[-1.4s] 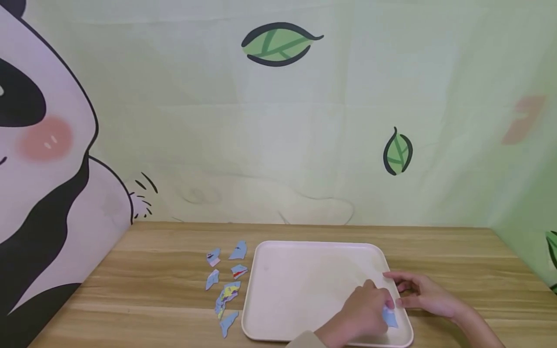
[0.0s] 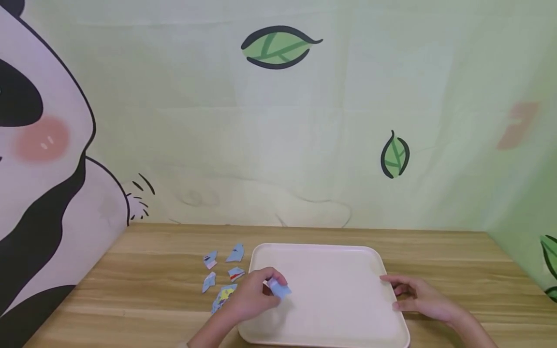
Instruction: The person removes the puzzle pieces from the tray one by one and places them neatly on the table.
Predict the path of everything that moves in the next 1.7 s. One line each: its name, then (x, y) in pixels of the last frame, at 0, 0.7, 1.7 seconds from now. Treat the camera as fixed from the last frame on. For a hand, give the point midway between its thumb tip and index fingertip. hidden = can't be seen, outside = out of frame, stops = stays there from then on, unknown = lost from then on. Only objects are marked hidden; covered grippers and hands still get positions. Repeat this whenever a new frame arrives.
large blue puzzle piece with pale end: (278, 287) (214, 295) (193, 303)
left hand: (280, 284) (221, 290) (201, 295)

